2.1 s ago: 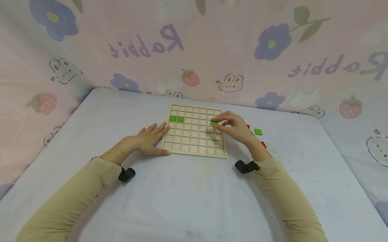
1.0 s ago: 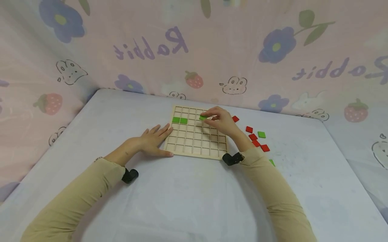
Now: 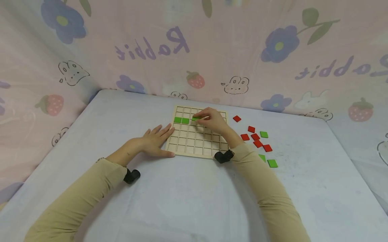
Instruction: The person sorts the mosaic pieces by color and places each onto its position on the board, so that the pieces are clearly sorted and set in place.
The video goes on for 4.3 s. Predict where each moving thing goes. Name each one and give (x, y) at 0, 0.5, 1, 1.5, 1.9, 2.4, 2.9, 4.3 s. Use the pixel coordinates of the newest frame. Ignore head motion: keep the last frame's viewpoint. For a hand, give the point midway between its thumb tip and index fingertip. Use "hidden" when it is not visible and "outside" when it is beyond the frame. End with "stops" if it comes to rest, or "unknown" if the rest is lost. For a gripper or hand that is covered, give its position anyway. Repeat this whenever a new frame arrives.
right hand: (196, 119) (192, 120) (194, 122) (195, 123) (195, 122) (198, 121) (202, 122) (220, 126)

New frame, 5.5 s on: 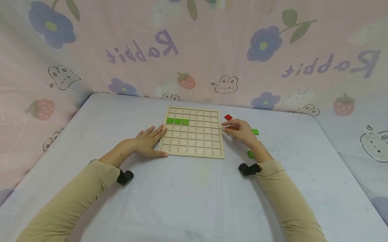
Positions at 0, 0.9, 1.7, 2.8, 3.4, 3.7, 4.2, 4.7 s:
right hand: (225, 127) (237, 128) (248, 129) (254, 133) (256, 134) (256, 134) (255, 134) (257, 130)

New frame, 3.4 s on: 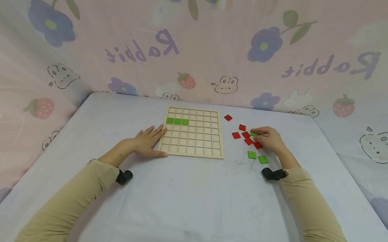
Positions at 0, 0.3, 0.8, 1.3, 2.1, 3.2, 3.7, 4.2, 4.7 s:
green square tile: (255, 133) (255, 133) (254, 133) (254, 130) (250, 125) (235, 120) (227, 118) (219, 117) (212, 115)
right hand: (256, 134) (256, 134) (255, 134) (257, 130) (252, 125) (238, 121) (230, 119) (222, 117) (214, 115)

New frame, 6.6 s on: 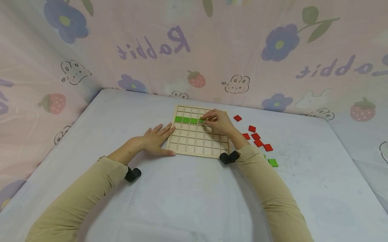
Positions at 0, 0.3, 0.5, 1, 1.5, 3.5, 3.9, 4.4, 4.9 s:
right hand: (204, 121) (204, 122) (204, 123) (205, 122) (205, 122) (241, 132) (245, 135) (251, 139) (259, 145)

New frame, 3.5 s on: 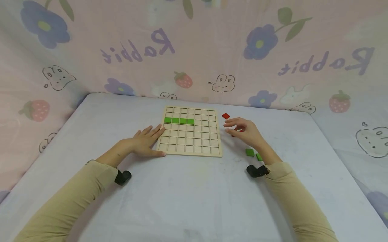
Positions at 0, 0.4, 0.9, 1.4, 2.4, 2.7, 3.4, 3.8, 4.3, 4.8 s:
green square tile: (250, 153) (250, 153) (250, 153) (250, 153) (250, 152) (250, 153) (250, 153) (248, 149) (247, 143) (242, 136)
right hand: (228, 129) (232, 133) (238, 136) (246, 141) (251, 151) (252, 154) (252, 155) (251, 151) (250, 144) (246, 138)

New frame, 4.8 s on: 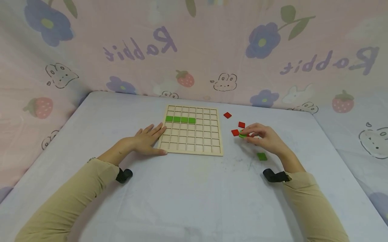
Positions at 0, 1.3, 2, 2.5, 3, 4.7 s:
green square tile: (243, 136) (229, 128) (218, 123) (211, 119) (204, 117) (199, 121)
right hand: (248, 137) (232, 129) (222, 124) (214, 121) (206, 117) (202, 121)

